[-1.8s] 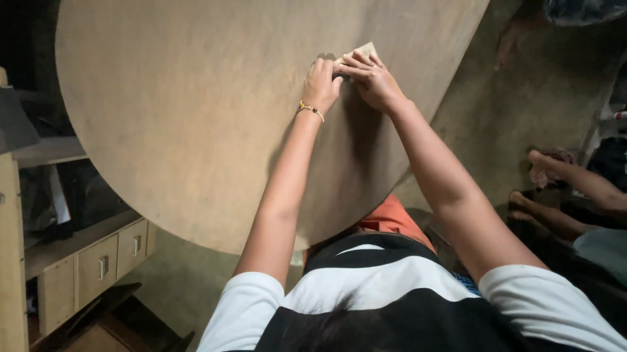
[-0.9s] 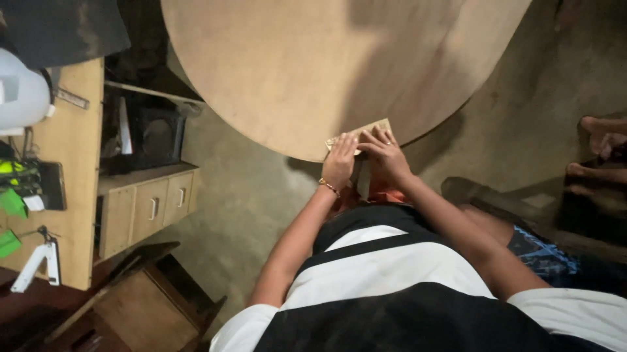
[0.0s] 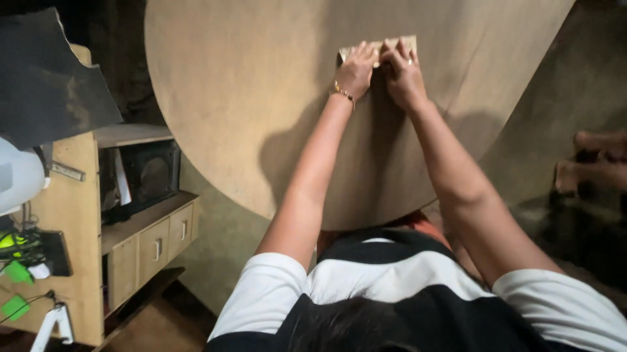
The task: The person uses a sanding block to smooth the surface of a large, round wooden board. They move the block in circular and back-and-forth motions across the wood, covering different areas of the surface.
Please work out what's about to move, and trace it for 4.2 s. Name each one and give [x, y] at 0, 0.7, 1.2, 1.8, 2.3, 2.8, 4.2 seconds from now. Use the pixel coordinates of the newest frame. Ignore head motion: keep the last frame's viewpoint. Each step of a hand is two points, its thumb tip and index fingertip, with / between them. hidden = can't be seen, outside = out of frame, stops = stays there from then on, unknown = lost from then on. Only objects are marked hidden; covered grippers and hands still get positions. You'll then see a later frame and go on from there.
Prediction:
tan sandpaper sanding block: [379, 52] [334, 200] [330, 183] [357, 36] [330, 126] [290, 205] [313, 81]
left hand: [367, 65]/[379, 52] [325, 216]/[332, 204] [322, 189]/[330, 179] [347, 49]/[357, 37] [321, 139]/[328, 126] [283, 209]/[290, 199] [303, 94]/[313, 82]
right hand: [385, 65]/[382, 64] [334, 220]/[333, 214] [330, 196]/[328, 192] [361, 58]/[354, 48] [334, 145]/[327, 139] [284, 222]/[282, 218] [311, 100]/[305, 93]

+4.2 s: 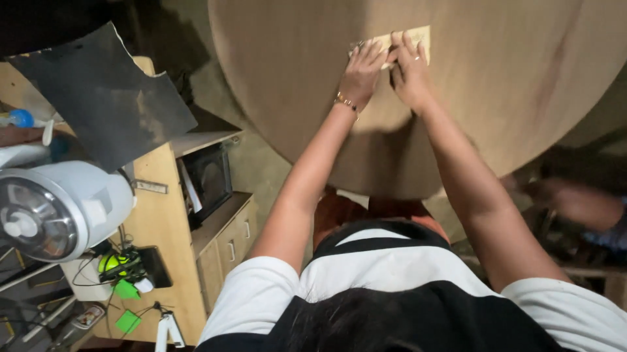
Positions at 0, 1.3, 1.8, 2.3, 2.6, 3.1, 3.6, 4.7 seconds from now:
tan sandpaper sanding block: [392, 48] outside [325, 11] [294, 136] [284, 101] outside [274, 7] outside
left hand: [376, 66]/[387, 50] [324, 14]/[334, 1] [316, 34]/[325, 19] [289, 150]/[292, 140] [277, 112]/[281, 104] outside [269, 31]/[272, 26] outside
right hand: [396, 68]/[390, 63] [337, 10]/[329, 8] [326, 29]/[321, 18] [294, 157]/[290, 147] [285, 117]/[278, 113] outside [276, 25]/outside outside

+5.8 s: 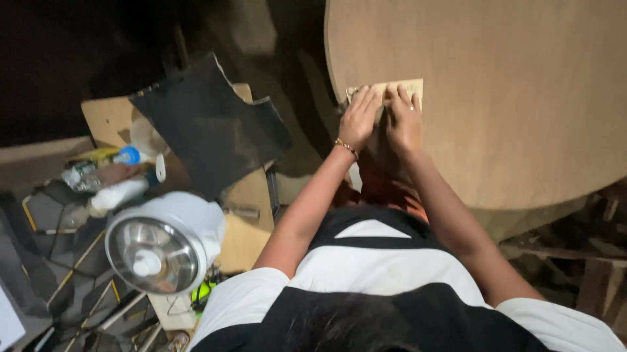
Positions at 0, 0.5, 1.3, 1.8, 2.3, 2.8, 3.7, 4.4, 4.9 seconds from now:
tan sandpaper sanding block: [385, 96] outside [390, 127] [428, 34] outside [451, 60] outside outside [519, 45]
left hand: [377, 106]/[380, 94] outside [375, 142]/[385, 130] [415, 50]/[421, 41] outside [430, 74]/[439, 68] outside outside [490, 59]/[497, 46]
right hand: [386, 108]/[385, 100] outside [393, 147]/[389, 141] [433, 49]/[433, 45] outside [447, 81]/[448, 74] outside outside [533, 59]/[537, 48]

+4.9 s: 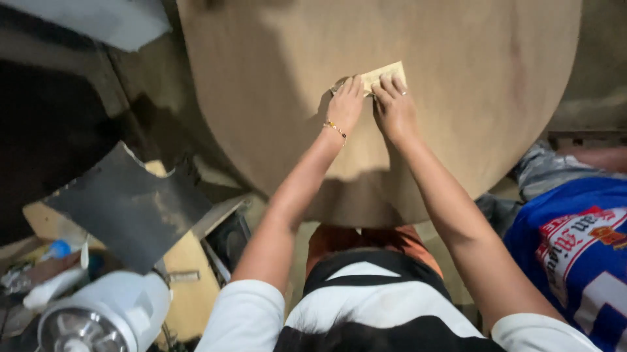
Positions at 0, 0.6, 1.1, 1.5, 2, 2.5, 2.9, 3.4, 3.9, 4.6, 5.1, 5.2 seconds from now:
tan sandpaper sanding block: [369, 82] outside [383, 30] [374, 104] outside [382, 49] [389, 85] [403, 45] [405, 85] [407, 136] [419, 26] [417, 18]
left hand: [360, 95]/[362, 83] outside [374, 48]/[371, 46] [364, 118]/[365, 110] [363, 11]/[364, 13] outside/[359, 4] [374, 109]/[377, 102] [391, 60]/[398, 49] [396, 6]/[403, 4] [393, 151]/[403, 140] [408, 44]/[413, 30] [411, 33]/[414, 21]
right hand: [375, 95]/[373, 86] outside [391, 48]/[381, 32] [379, 118]/[378, 98] outside [383, 2]/outside [386, 110]/[387, 88] [408, 60]/[414, 32] outside/[427, 5] [407, 151]/[411, 132] [425, 35]/[425, 14] [427, 21]/[423, 12]

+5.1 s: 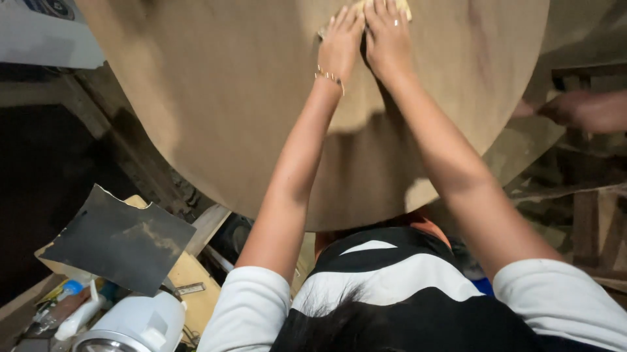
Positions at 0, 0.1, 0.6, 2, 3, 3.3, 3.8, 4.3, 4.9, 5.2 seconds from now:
tan sandpaper sanding block: [364, 16] [360, 9] [414, 140] [462, 48] outside outside [517, 50] outside [472, 3] [483, 75]
left hand: [360, 35]/[362, 17] [360, 22]/[362, 8] [400, 160]/[406, 148] [448, 79]/[462, 58] outside outside [521, 65]/[527, 51] outside [469, 32]/[471, 25] [477, 108]/[473, 95]
right hand: [370, 30]/[364, 6] [366, 17]/[361, 7] [417, 164]/[412, 147] [470, 75]/[462, 55] outside outside [526, 65]/[514, 47] outside [488, 21]/[475, 22] [525, 136]/[495, 123]

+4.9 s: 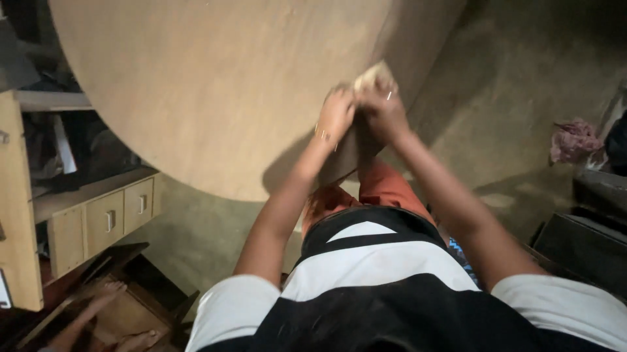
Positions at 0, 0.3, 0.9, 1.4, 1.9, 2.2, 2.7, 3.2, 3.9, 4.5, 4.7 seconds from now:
tan sandpaper sanding block: [363, 85] [339, 138] outside [344, 96] [340, 128] [377, 24] outside [333, 152] [363, 66] [355, 134] [352, 159]
left hand: [353, 104]/[357, 101] [322, 158]/[324, 147] outside [329, 122]/[333, 120] [334, 144]/[338, 135] [371, 44]/[377, 30] [381, 4]/outside [324, 170]/[329, 160] [354, 79]/[363, 70] [346, 151]/[355, 140] [341, 172]/[351, 164]
right hand: [364, 105]/[355, 98] [302, 181]/[298, 163] [292, 286]/[229, 243] [292, 246]/[273, 208] [344, 153]/[339, 136] [390, 44]/[381, 19] [407, 2]/outside [337, 172]/[329, 159] [367, 79]/[369, 56] [359, 157]/[355, 140] [356, 180]/[354, 165]

